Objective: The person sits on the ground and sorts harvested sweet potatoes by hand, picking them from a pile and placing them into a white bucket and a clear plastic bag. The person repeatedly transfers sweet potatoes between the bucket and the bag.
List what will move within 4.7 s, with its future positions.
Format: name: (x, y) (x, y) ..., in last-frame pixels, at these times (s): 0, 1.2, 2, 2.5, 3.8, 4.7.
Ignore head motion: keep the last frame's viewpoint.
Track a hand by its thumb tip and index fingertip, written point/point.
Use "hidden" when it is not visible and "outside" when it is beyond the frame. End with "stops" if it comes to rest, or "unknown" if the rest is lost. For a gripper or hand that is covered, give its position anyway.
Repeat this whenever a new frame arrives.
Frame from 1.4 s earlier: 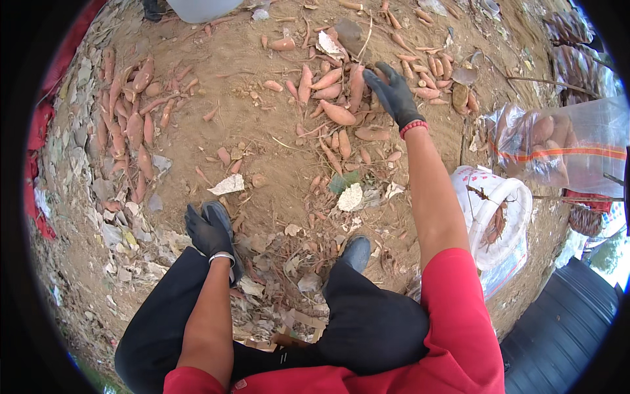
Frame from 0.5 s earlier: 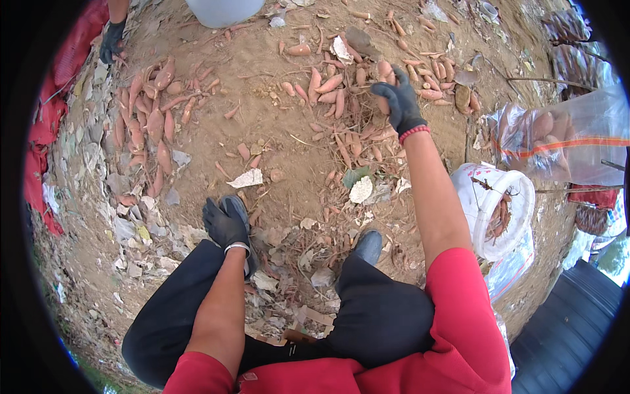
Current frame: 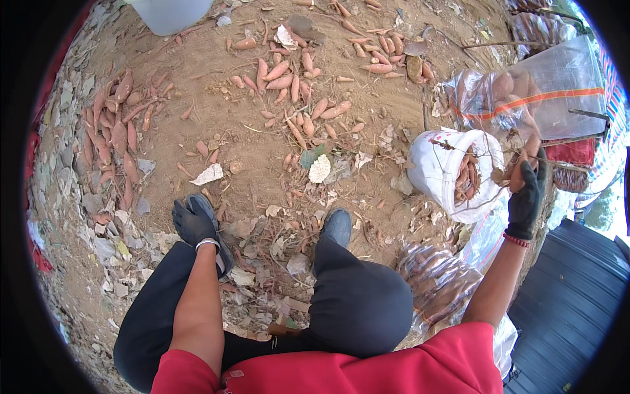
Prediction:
handful of thin sweet potatoes: (310, 120) (455, 132) hidden hidden hidden hidden
large curved sweet potato: (427, 71) (427, 71) (427, 71) (427, 71) (429, 66) (328, 100)
brownish cut sweet potato: (414, 69) (414, 69) (414, 69) (414, 69) (416, 69) (320, 126)
left hand: (191, 199)/(176, 200) (186, 204)/(171, 204) (197, 204)/(179, 203) (199, 204)/(180, 202) (186, 209)/(173, 209) (171, 164)/(148, 156)
right hand: (529, 164)/(535, 148) (437, 136)/(452, 113) (260, 89)/(280, 45) (281, 98)/(280, 70) (417, 69)/(439, 67) (363, 81)/(364, 76)

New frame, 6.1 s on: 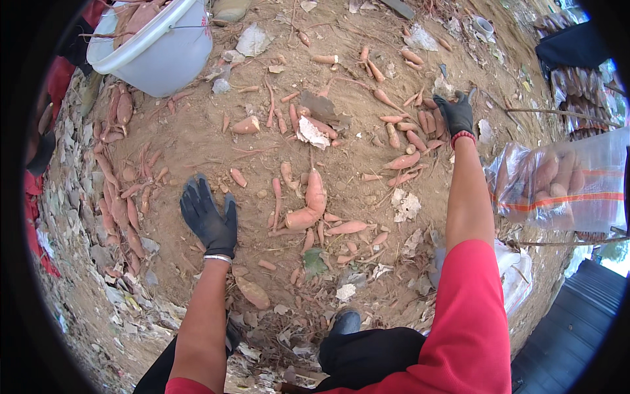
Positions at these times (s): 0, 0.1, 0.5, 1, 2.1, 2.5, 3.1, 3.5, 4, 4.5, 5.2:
handful of small sweet potato roots: hidden hidden hidden hidden (367, 177) (370, 173) (487, 313) hidden hidden hidden hidden
handful of short sweet potatoes: hidden hidden hidden hidden hidden hidden (368, 165) (368, 165) (362, 160) (518, 210) hidden
small pink sweet potatoes: hidden hidden hidden hidden hidden hidden (374, 205) (374, 205) (374, 205) (374, 205) (380, 185)
left hand: (225, 197)/(199, 176) (228, 196)/(202, 176) (228, 197)/(203, 177) (225, 196)/(199, 176) (232, 190)/(204, 171) stops
right hand: (437, 97)/(457, 91) (449, 94)/(467, 94) (451, 107)/(455, 101) (457, 115)/(468, 103) (367, 200)/(379, 151) (374, 191)/(377, 161) (504, 298)/(526, 271) (424, 219)/(434, 203) (353, 175)/(363, 149) (499, 226)/(516, 199) (385, 232)/(381, 180)

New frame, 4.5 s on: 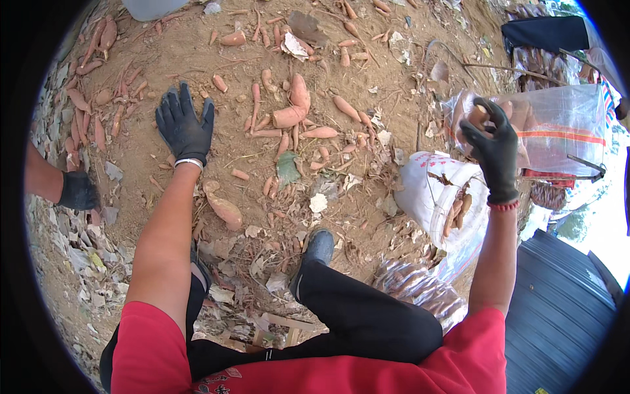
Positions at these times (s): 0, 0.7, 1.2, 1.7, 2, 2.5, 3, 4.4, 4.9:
large curved sweet potato: (297, 104) (297, 104) (297, 104) (297, 104) (297, 104) (294, 92) (300, 99) hidden hidden
small pink sweet potatoes: (348, 108) (351, 98) (355, 99) (502, 202) hidden hidden hidden hidden hidden
pink sweet potato with pale spots: hidden hidden hidden hidden hidden hidden hidden (295, 95) (210, 79)
left hand: (207, 101)/(183, 81) (209, 100)/(186, 80) (210, 100)/(187, 80) (209, 99)/(186, 79) (210, 100)/(187, 80) (212, 100)/(187, 80) (224, 235)/(252, 221) (287, 108)/(283, 73) (209, 90)/(196, 67)
right hand: (463, 124)/(476, 103) (352, 148)/(351, 97) (358, 117)/(352, 101) (494, 210)/(502, 187) (344, 147)/(339, 127) (296, 107)/(309, 92) (325, 91)/(327, 91) (357, 40)/(372, 26) (383, 29)/(397, 17)

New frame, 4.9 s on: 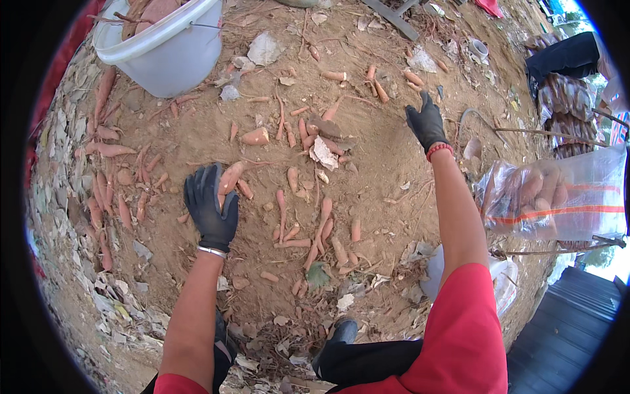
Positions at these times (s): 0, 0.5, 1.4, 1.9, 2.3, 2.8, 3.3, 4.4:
pink sweet potato with pale spots: (230, 179) (223, 183) (229, 179) (231, 178) (229, 179) (230, 177) (230, 173) (285, 237)
small sweet potato pieces: (376, 86) (376, 86) (333, 73) hidden hidden hidden hidden hidden
dry brown leaf: (328, 128) (328, 128) (328, 128) (314, 146) (419, 140) hidden hidden hidden
left hand: (231, 190)/(215, 166) (226, 196)/(209, 171) (230, 193)/(214, 168) (231, 191)/(214, 166) (230, 193)/(212, 169) (231, 191)/(213, 166) (233, 186)/(221, 164) (296, 244)/(271, 193)
right hand: (409, 109)/(422, 91) (400, 107)/(407, 97) (337, 77)/(336, 61) (306, 159)/(309, 98) (436, 117)/(436, 93) (270, 194)/(269, 163) (371, 182)/(383, 161) (333, 244)/(324, 234)

